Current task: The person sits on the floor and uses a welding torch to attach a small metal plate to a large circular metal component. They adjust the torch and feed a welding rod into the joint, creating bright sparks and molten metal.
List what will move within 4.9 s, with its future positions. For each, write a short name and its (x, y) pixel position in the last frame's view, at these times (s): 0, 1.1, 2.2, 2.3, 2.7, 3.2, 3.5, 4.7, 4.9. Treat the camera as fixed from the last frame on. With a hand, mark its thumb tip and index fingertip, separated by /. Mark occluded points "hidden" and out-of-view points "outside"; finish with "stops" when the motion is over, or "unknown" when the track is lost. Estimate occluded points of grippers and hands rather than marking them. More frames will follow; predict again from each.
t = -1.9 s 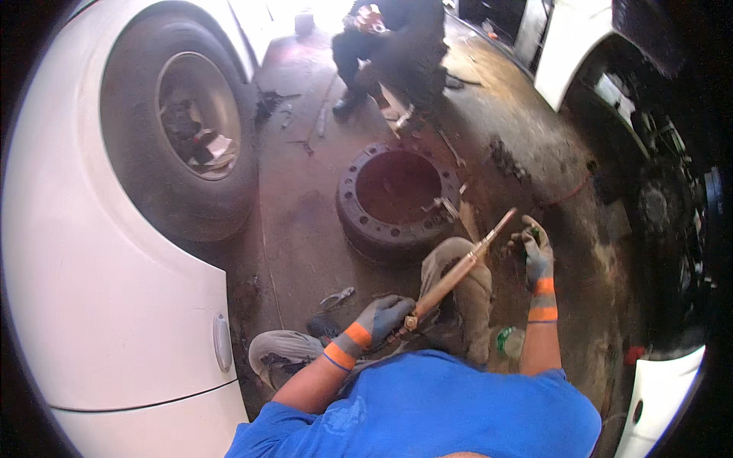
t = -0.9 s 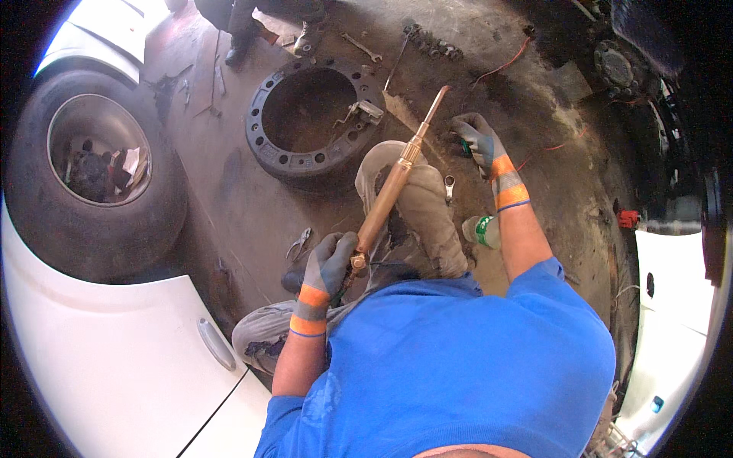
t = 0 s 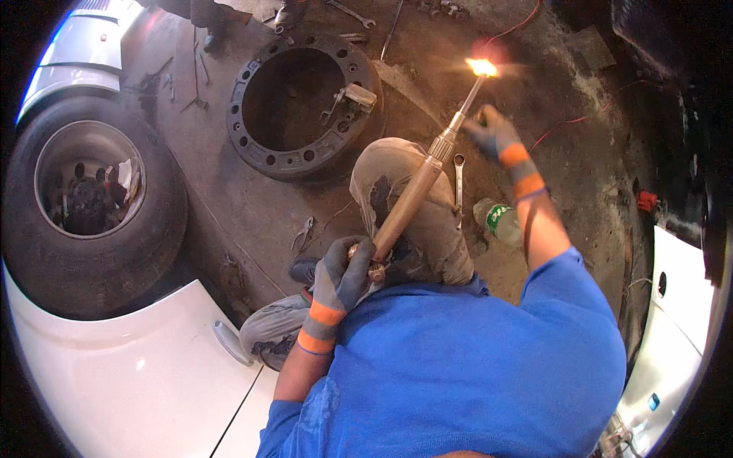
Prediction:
brass welding torch: (419, 189) (375, 221) (225, 214) (222, 219) (207, 217) (252, 208) (223, 201) (289, 166) (281, 158)
thin bent welding rod: hidden hidden hidden hidden hidden (316, 241) (309, 247) (482, 36) (483, 26)
left hand: (374, 264)/(367, 245) (353, 279)/(342, 253) (246, 280)/(234, 266) (242, 281)/(232, 267) (222, 284)/(216, 272) (239, 294)/(231, 279) (225, 283)/(221, 270) (279, 248)/(275, 231) (282, 248)/(273, 231)
right hand: (463, 123)/(474, 118) (397, 179)/(381, 175) (270, 151)/(268, 138) (268, 149)/(268, 134) (309, 225)/(313, 216) (333, 230)/(334, 226) (321, 244)/(321, 240) (473, 38)/(458, 25) (471, 27)/(458, 19)

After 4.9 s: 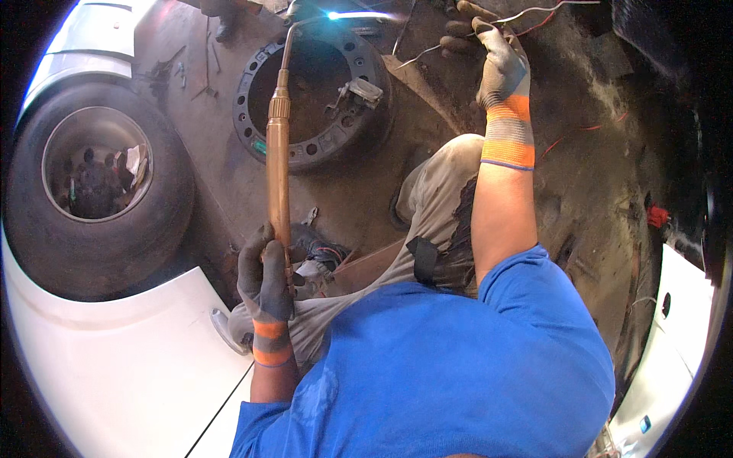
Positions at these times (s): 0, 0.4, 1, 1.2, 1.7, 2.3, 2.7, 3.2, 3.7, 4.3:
brass welding torch: (277, 155) (305, 185) (296, 175) (303, 188) (306, 187) (251, 178) (295, 175) (300, 183) stops
thin bent welding rod: (495, 22) (431, 24) (410, 35) (404, 39) (388, 48) outside (405, 25) (384, 36) (380, 40) (377, 41)
left hand: (274, 246)/(267, 228) (304, 267)/(298, 251) (296, 270)/(288, 254) (303, 274)/(296, 260) (307, 275)/(298, 259) (258, 267)/(251, 250) (283, 266)/(274, 249) (289, 270)/(280, 254) stops
right hand: (482, 24)/(469, 14) (437, 19)/(424, 17) (437, 5)/(426, 4) (429, 4)/(418, 5) (414, 12)/(405, 15) (384, 10)/(380, 12) (398, 25)/(402, 20) (380, 24)/(383, 22) (384, 22)/(386, 21) (385, 18)/(387, 21)

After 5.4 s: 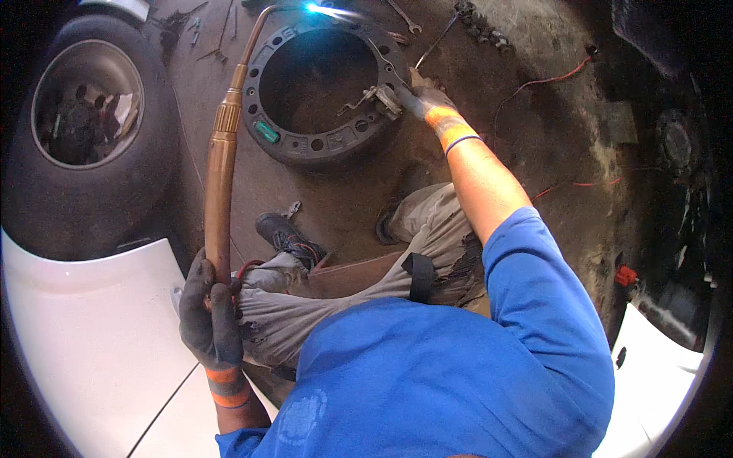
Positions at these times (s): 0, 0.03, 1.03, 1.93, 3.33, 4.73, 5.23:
brass welding torch: (222, 160) (219, 166) (204, 202) (211, 204) (165, 200) (142, 210) (143, 194)
thin bent welding rod: hidden hidden (433, 134) (365, 83) hidden (370, 61) (374, 89)
small square metal plate part: (387, 102) (384, 103) (370, 104) (340, 107) hidden (356, 100) (372, 122)
left hand: (217, 293)/(208, 273) (217, 295)/(208, 276) (219, 308)/(207, 291) (228, 309)/(211, 294) (176, 261)/(177, 253) (163, 261)/(163, 247) (167, 253)/(164, 241)
right hand: (393, 87)/(407, 70) (392, 89)/(406, 69) (386, 96)/(387, 97) (371, 107)/(376, 97) (368, 138)/(379, 133) (383, 87)/(389, 92) (390, 117)/(395, 120)

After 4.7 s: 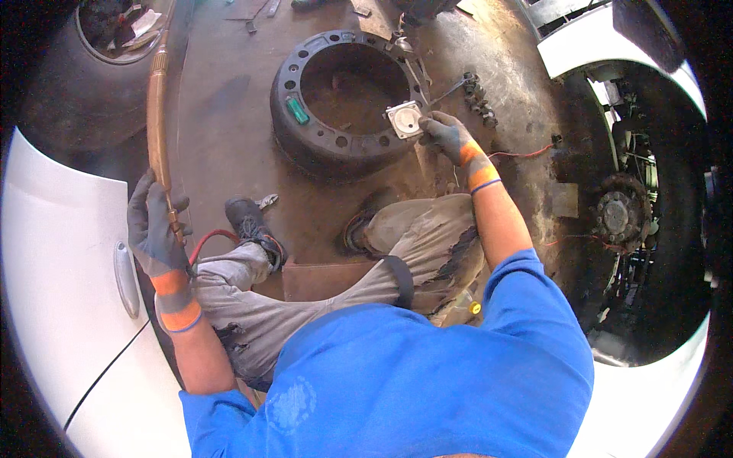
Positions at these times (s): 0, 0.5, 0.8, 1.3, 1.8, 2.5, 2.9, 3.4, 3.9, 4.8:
brass welding torch: (157, 114) (178, 95) (183, 98) (184, 97) (189, 98) (200, 90) (280, 131) (323, 172) (252, 148) (222, 159)
thin bent welding rod: (419, 94) (403, 117) (399, 118) (400, 119) (400, 122) (432, 118) (524, 158) (492, 155) (436, 127) (406, 104)
small square metal plate part: (405, 119) (401, 142) (393, 137) (394, 138) (399, 143) (403, 142) (403, 142) (403, 142) (403, 142) (404, 133)
left hand: (155, 188)/(153, 175) (171, 178)/(164, 165) (177, 181)/(169, 168) (176, 184)/(169, 170) (181, 185)/(173, 169) (185, 185)/(177, 167) (246, 241)/(239, 218) (294, 268)/(288, 248) (249, 263)/(237, 240) (235, 272)/(224, 248)
right hand: (422, 118)/(419, 124) (408, 144)/(407, 149) (403, 139)/(397, 140) (405, 139)/(400, 138) (409, 144)/(404, 144) (432, 130)/(427, 134) (515, 154)/(506, 144) (481, 149)/(469, 137) (404, 114)/(406, 106) (401, 112)/(435, 116)

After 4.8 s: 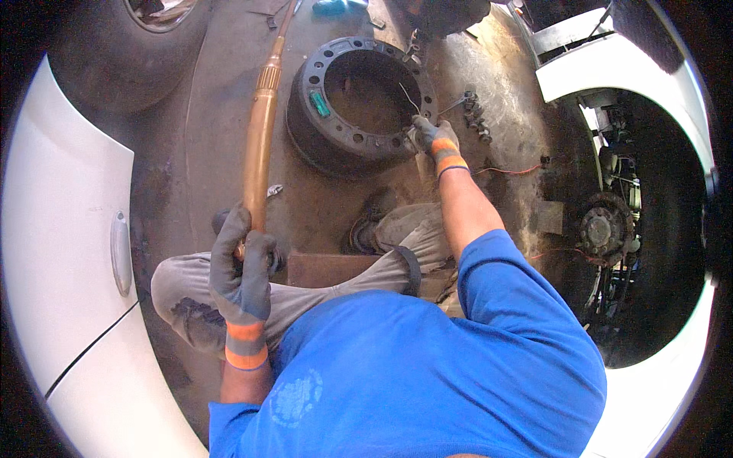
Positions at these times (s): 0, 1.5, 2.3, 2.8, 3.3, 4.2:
brass welding torch: (261, 126) (293, 118) (300, 122) (311, 121) (316, 124) (323, 127)
thin bent welding rod: (417, 111) (399, 180) (395, 170) (403, 184) (415, 163) (434, 130)
small square metal plate part: (413, 137) (394, 145) (410, 136) stops
left hand: (255, 241)/(247, 216) (276, 232)/(264, 204) (280, 234)/(269, 208) (287, 233)/(278, 207) (290, 233)/(279, 208) (293, 232)/(288, 208)
right hand: (413, 118)/(441, 126) (410, 142)/(400, 147) (423, 143)/(416, 139) (418, 144)/(406, 146) (414, 142)/(406, 149) (422, 143)/(414, 149)

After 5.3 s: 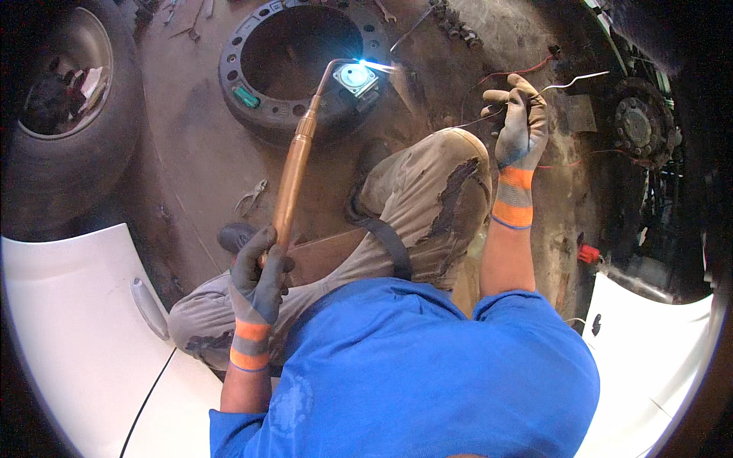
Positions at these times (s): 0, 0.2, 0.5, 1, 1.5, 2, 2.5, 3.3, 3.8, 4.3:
brass welding torch: (295, 163) (308, 161) (305, 167) (310, 168) (318, 167) stops
thin bent welding rod: (521, 100) (524, 87) (486, 63) (468, 60) (466, 55) stops
left hand: (278, 252)/(271, 235) (289, 249)/(282, 232) (290, 253)/(283, 238) (301, 247)/(293, 231) stops
right hand: (513, 93)/(509, 82) (521, 83)/(513, 71) (486, 61)/(478, 46) (456, 63)/(451, 44) (451, 60)/(444, 43) (446, 56)/(438, 41) (440, 54)/(435, 43) (440, 50)/(434, 43) (447, 53)/(438, 41) (448, 52)/(437, 39)

